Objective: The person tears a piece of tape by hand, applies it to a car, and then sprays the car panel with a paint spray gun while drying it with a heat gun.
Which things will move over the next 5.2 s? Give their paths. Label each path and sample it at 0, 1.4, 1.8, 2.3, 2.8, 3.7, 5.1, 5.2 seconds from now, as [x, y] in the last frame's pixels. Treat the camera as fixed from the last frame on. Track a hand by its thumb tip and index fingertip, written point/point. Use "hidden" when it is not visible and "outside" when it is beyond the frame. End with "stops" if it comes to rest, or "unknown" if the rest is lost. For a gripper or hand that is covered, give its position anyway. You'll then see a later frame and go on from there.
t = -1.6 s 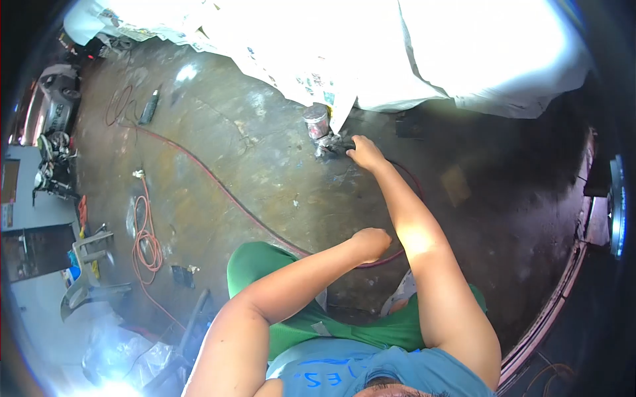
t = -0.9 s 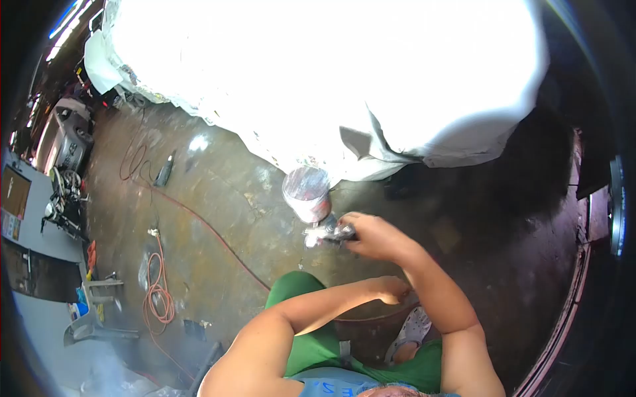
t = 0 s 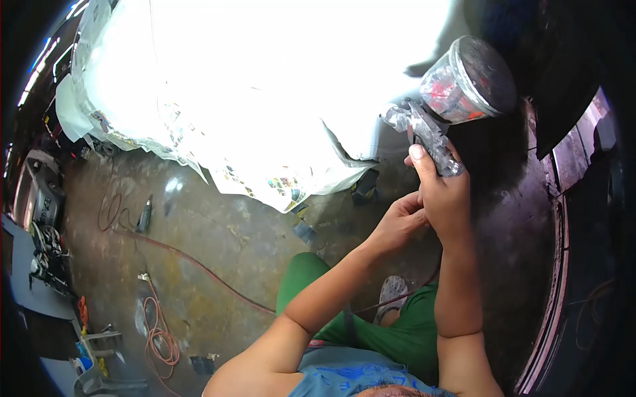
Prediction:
paint spray gun with cup: [441, 111] [438, 112] [477, 108] [428, 115] [422, 101] [440, 124] [344, 221] [339, 233]
left hand: [434, 207]/[440, 202] [372, 271]/[374, 267] [369, 277]/[372, 270] [369, 270]/[370, 270] [370, 268]/[367, 268] [381, 278]/[376, 275] [372, 270]/[369, 266] [372, 284]/[367, 282]
right hand: [415, 144]/[416, 142] [410, 151]/[416, 151] [442, 140]/[451, 142] [403, 157]/[406, 151] [397, 142]/[405, 136] [414, 163]/[418, 161] [340, 252]/[334, 237] [340, 259]/[332, 250]

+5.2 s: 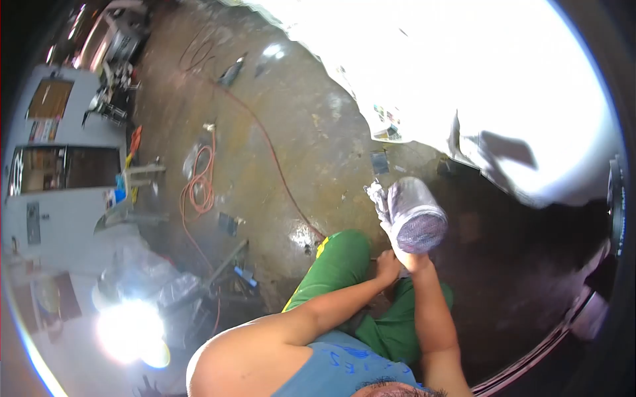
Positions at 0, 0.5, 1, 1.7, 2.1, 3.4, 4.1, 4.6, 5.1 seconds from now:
paint spray gun with cup: [403, 214] [358, 280] [267, 139] [241, 63] [227, 57] [204, 71] [102, 91] [50, 263] [94, 379]
dark gray heat gun: [232, 72] [232, 72] [232, 72] [232, 72] [232, 72] [195, 57] [142, 31] [145, 58] [191, 131]
left hand: [399, 255]/[398, 250] [285, 313]/[283, 295] [173, 258]/[190, 258] [155, 140]/[160, 143] [180, 85]/[182, 89] [182, 68]/[189, 61] [122, 51]/[139, 41] [122, 87]/[128, 64] [135, 162]/[162, 104]
right hand: [389, 236]/[388, 226] [376, 323]/[359, 285] [257, 179]/[277, 161] [218, 86]/[231, 89] [208, 74]/[218, 76] [188, 82]/[198, 80] [100, 85]/[110, 89] [44, 212]/[55, 236] [65, 325]/[87, 352]

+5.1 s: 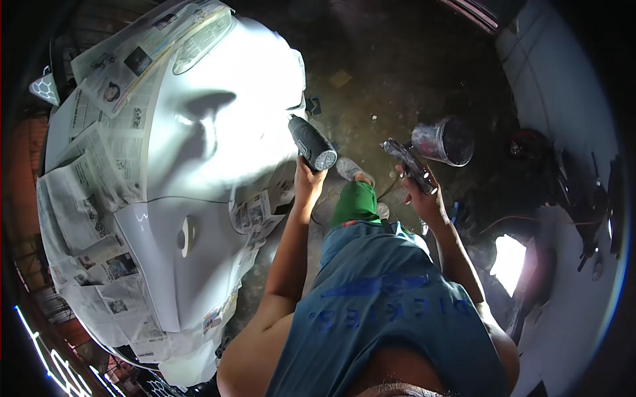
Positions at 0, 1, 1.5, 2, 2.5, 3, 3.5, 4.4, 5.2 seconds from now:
paint spray gun with cup: [425, 154] [380, 75] [393, 55] [403, 44] [408, 48] [404, 45] [403, 48] [404, 48] [405, 57]
dark gray heat gun: [312, 144] [309, 94] [322, 80] [332, 76] [324, 74] [323, 74] [322, 73] [326, 75] [333, 78]
left hand: [325, 165]/[307, 154] [327, 107]/[312, 109] [340, 93]/[330, 93] [346, 88]/[337, 89] [340, 87]/[330, 86] [338, 85]/[328, 85] [338, 84]/[328, 84] [344, 84]/[333, 87] [353, 86]/[338, 90]
right hand: [404, 180]/[407, 161] [386, 89]/[386, 81] [406, 70]/[408, 69] [409, 60]/[415, 64] [414, 65]/[418, 69] [410, 62]/[418, 67] [410, 64]/[415, 68] [410, 66]/[415, 70] [409, 71]/[417, 75]

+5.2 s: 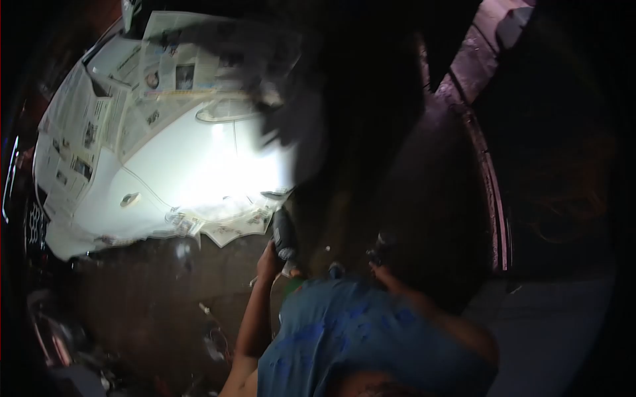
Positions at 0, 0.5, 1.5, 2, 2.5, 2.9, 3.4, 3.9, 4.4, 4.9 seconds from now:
dark gray heat gun: [284, 233] [278, 226] [285, 224] [283, 224] [282, 223] [285, 228] [286, 229] [281, 230] [279, 224] [246, 223]
left hand: [287, 252]/[277, 244] [280, 245]/[271, 239] [286, 242]/[277, 235] [284, 242]/[275, 235] [282, 241]/[274, 234] [285, 246]/[277, 239] [286, 247]/[278, 241] [284, 250]/[273, 242] [283, 244]/[272, 237] [259, 239]/[247, 233]

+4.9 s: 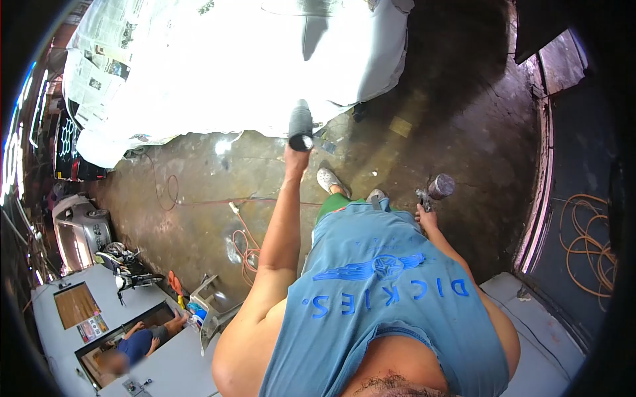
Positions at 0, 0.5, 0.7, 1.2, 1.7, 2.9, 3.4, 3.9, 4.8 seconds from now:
paint spray gun with cup: [433, 192] [433, 189] [431, 185] [411, 143] [368, 129] [341, 115] [376, 127] [367, 114] [387, 136]
dark gray heat gun: [300, 126] [282, 124] [313, 124] [312, 137] [288, 144] [277, 136] [280, 133] [283, 131] [297, 126]
left hand: [312, 146]/[299, 138] [297, 142]/[288, 140] [321, 148]/[309, 133] [311, 162]/[305, 146] [278, 169]/[279, 151] [266, 161]/[265, 148] [266, 160]/[268, 143] [270, 156]/[273, 133] [285, 148]/[286, 128]
right hand: [416, 203]/[419, 208] [417, 202]/[419, 207] [414, 197]/[417, 203] [393, 156]/[396, 157] [354, 132]/[346, 141] [332, 122]/[330, 125] [369, 121]/[368, 126] [361, 113]/[358, 115] [377, 129]/[375, 132]

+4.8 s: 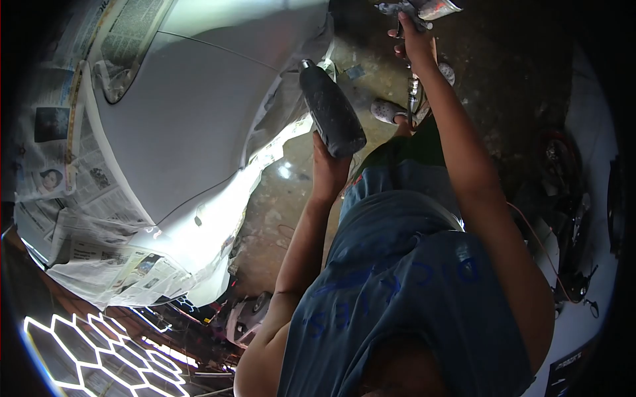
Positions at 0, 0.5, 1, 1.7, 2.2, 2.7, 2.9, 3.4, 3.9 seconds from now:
paint spray gun with cup: [415, 11] [492, 43] [487, 51] [486, 50] [493, 95] [502, 80] [505, 82] [513, 78] hidden
dark gray heat gun: [331, 110] [360, 58] [362, 56] [397, 28] [402, 37] [391, 51] [382, 69] [400, 31] [379, 55]
left hand: [352, 147]/[325, 126] [381, 81]/[356, 70] [396, 74]/[369, 73] [424, 48]/[409, 45] [422, 56]/[407, 52] [406, 60]/[394, 62] [402, 72]/[387, 79] [413, 40]/[403, 41] [394, 59]/[384, 65]
right hand: [400, 14]/[398, 20] [467, 67]/[471, 65] [497, 76]/[492, 61] [500, 67]/[495, 57] [505, 81]/[497, 83] [509, 71]/[500, 71] [511, 68]/[501, 71] [510, 67]/[495, 71] [506, 67]/[493, 71]

